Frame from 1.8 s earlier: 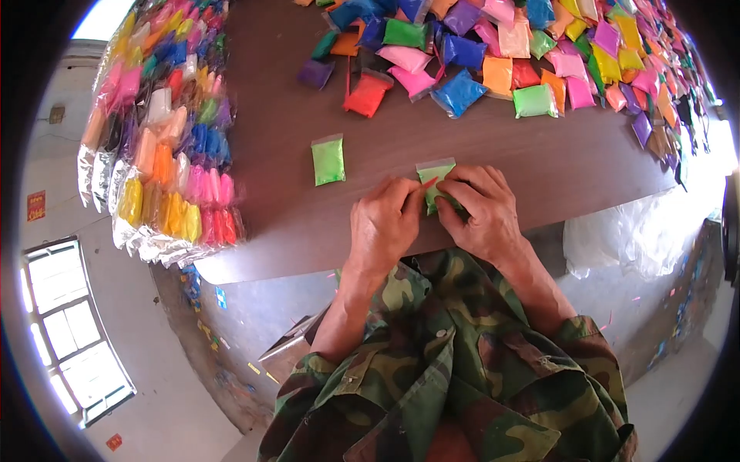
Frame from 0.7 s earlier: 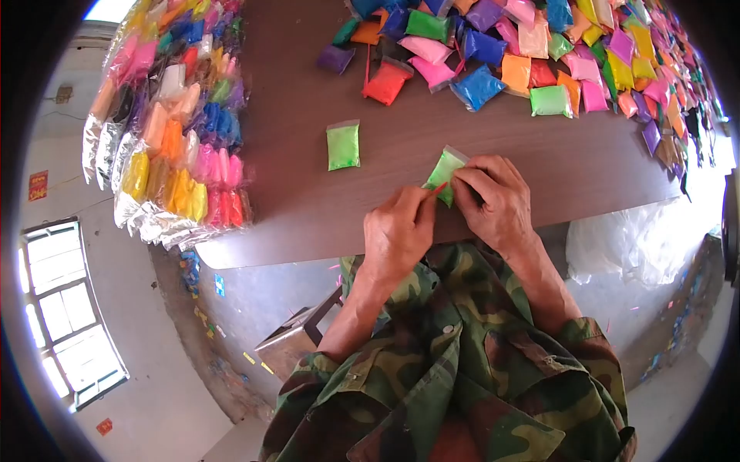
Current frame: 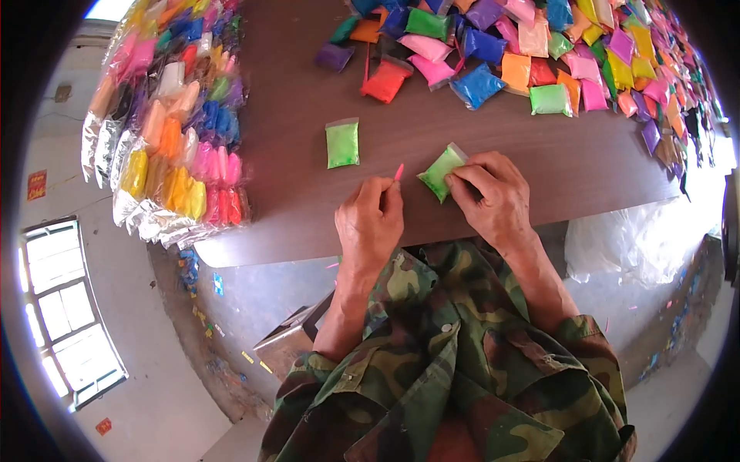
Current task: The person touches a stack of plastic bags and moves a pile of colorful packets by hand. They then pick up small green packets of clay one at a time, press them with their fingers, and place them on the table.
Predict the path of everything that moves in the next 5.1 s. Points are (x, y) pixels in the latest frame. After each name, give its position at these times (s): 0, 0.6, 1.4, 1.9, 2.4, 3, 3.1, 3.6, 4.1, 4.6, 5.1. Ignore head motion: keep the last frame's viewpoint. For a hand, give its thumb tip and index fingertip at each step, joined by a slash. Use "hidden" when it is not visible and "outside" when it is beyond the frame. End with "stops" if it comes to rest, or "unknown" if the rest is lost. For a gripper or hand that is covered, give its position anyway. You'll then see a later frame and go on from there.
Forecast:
light green clay packet: (442, 172) (443, 170) (444, 168) (443, 172) (439, 173) (442, 174) (441, 174) (439, 177) (394, 138) (373, 134) (373, 135)
pink plastic sculpting tool: (399, 174) (434, 191) (435, 194) (427, 175) (411, 168) (432, 174) (430, 173) (341, 192) (319, 194) stops
left hand: (394, 185)/(391, 186) (424, 201)/(419, 201) (422, 202)/(418, 204) (415, 182)/(411, 181) (402, 176)/(398, 179) (421, 180)/(418, 182) (418, 177)/(414, 179) (338, 202)/(334, 201) (318, 203)/(314, 202) stops
right hand: (456, 178)/(461, 173) (454, 178)/(460, 173) (454, 178)/(464, 179) (454, 182)/(459, 173) (454, 185)/(453, 176) (457, 184)/(455, 174) (456, 185)/(455, 175) (444, 205)/(446, 179) (398, 163)/(393, 141) (384, 156)/(374, 133) (394, 163)/(386, 136)

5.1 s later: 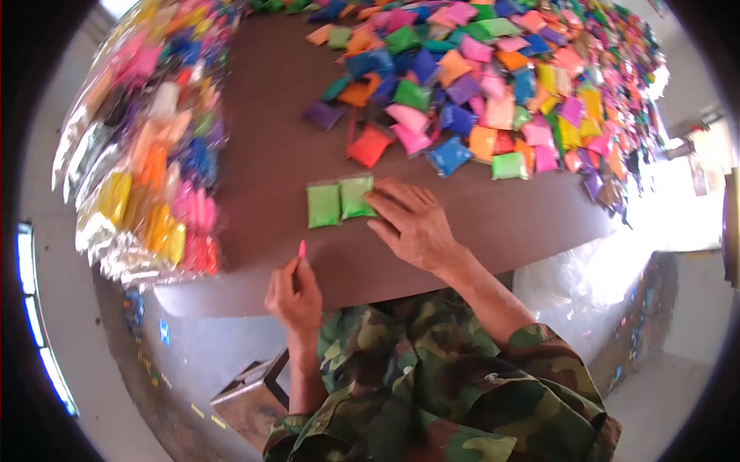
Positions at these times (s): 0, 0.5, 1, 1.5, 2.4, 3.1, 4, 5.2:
light green clay packet: (521, 117) (521, 117) (521, 117) (541, 131) (498, 172) (447, 186) (390, 191) (403, 251)
left hand: (301, 258)/(297, 257) (301, 260)/(296, 258) (302, 259)/(299, 257) (303, 258)/(299, 257) (303, 259)/(299, 256) (302, 258)/(299, 256) (302, 258)/(297, 257) (401, 267)/(393, 266)
right hand: (377, 224)/(373, 199) (503, 176)/(507, 160) (527, 146)/(534, 129) (550, 140)/(550, 132) (520, 170)/(509, 173) (467, 180)/(455, 185) (392, 187)/(394, 175) (413, 259)/(406, 241)

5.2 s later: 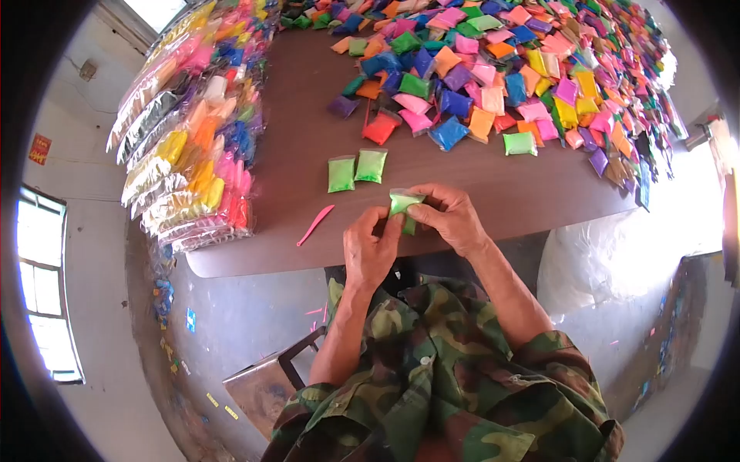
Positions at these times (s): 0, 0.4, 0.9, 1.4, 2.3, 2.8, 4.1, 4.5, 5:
light green clay packet: (405, 208) (407, 210) (392, 220) (396, 222) (395, 225) (396, 225) (399, 211) (400, 209) (409, 205)
light green clay packet: (519, 143) (519, 143) (519, 143) (475, 153) (406, 163) (399, 170) (475, 165) stops
left hand: (400, 217)/(394, 218) (400, 220)/(398, 216) (387, 216)/(381, 223) (390, 217)/(385, 225) (389, 223)/(382, 229) (391, 223)/(381, 229) (393, 211)/(394, 209) (401, 221)/(399, 218) (409, 216)/(406, 215)
right hand: (410, 209)/(406, 197) (410, 216)/(400, 204) (487, 170)/(491, 159) (489, 162)/(485, 146) (420, 164)/(409, 151) (415, 168)/(400, 158) (411, 224)/(410, 214) (412, 217)/(416, 219) (413, 208)/(414, 202)

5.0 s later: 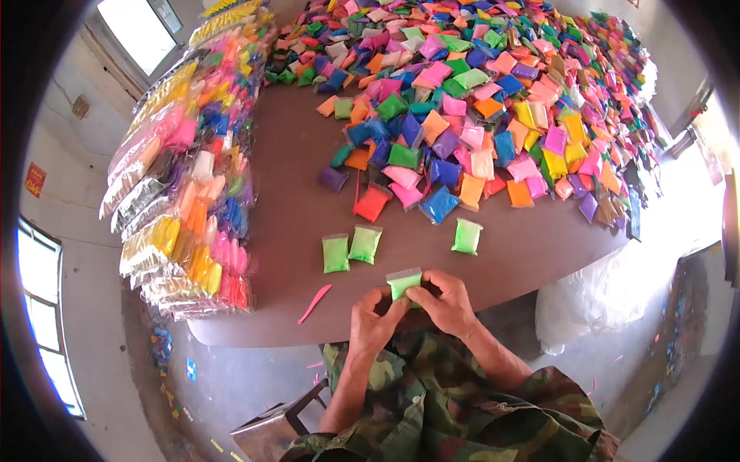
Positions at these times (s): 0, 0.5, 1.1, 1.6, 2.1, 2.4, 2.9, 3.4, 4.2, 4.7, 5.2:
left hand: (405, 297)/(402, 295) (397, 292)/(399, 297) (394, 289)/(393, 287) (394, 290)/(394, 291) (393, 293)/(390, 295) (389, 289)/(387, 289) (394, 293)/(392, 290) (391, 290)/(389, 288) (394, 289)/(390, 279) (379, 288)/(374, 281) (390, 296)/(383, 289)
right hand: (409, 290)/(409, 282) (405, 285)/(407, 272) (406, 292)/(404, 278) (406, 291)/(408, 287) (403, 290)/(405, 287) (404, 289)/(404, 283) (406, 294)/(403, 281) (406, 290)/(401, 279) (405, 297)/(401, 284) (403, 302)/(402, 290) (403, 305)/(400, 291)

